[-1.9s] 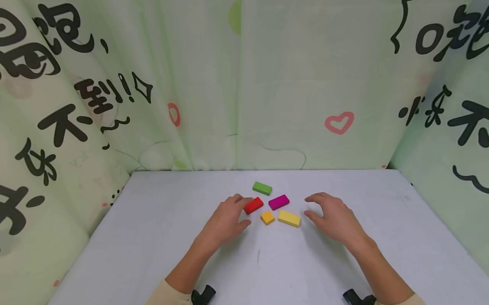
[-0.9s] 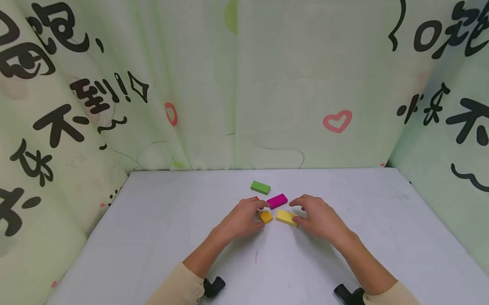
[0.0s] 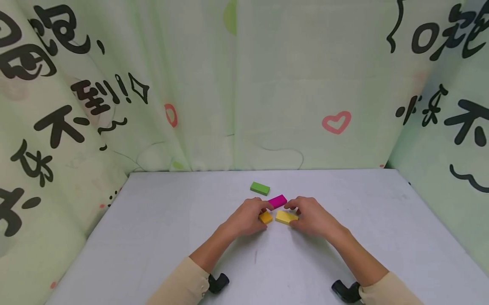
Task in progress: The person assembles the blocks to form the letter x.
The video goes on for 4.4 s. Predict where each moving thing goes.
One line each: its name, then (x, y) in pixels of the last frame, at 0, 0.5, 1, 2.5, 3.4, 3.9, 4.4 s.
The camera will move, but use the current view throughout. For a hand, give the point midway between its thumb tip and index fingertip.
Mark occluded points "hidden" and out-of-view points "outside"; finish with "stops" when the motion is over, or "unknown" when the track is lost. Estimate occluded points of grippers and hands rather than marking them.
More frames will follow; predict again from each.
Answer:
small orange-yellow square block: (266, 218) (266, 218) (266, 220) (267, 231) stops
left hand: (276, 218) (275, 218) (275, 220) (277, 233) (276, 233) (269, 234) (267, 242)

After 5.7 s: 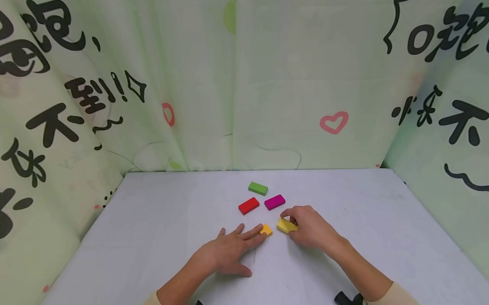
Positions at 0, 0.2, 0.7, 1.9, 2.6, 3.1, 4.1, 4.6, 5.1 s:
long yellow block: (287, 226) (287, 228) (286, 235) (282, 241) (280, 243) (279, 243) (276, 245) stops
right hand: (290, 225) (289, 226) (288, 233) (287, 241) (284, 243) (283, 243) (282, 246) stops

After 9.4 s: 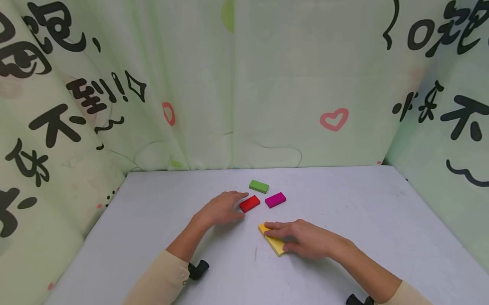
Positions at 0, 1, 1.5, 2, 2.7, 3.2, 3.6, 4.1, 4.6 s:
red rectangular block: (250, 203) (251, 203) (251, 203) (251, 203) (250, 206) (251, 213) (249, 217) (248, 225) (247, 231)
left hand: (253, 205) (261, 204) (260, 205) (260, 204) (259, 207) (259, 214) (259, 218) (257, 226) (257, 232)

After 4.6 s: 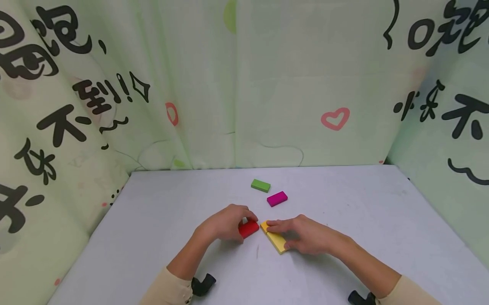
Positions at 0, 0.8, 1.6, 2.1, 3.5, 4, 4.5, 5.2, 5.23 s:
red rectangular block: (248, 229) (249, 233) (254, 234) (254, 235) stops

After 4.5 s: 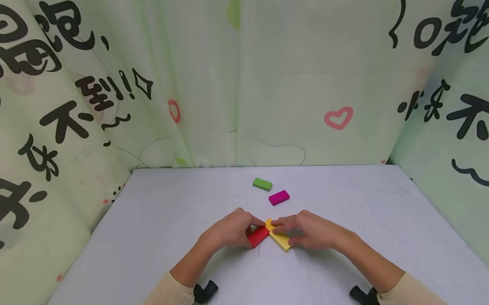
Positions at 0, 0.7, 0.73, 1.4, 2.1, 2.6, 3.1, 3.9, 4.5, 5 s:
right hand: (286, 235) (287, 234) (287, 234) (287, 225) (290, 205) (290, 198) (285, 196) stops

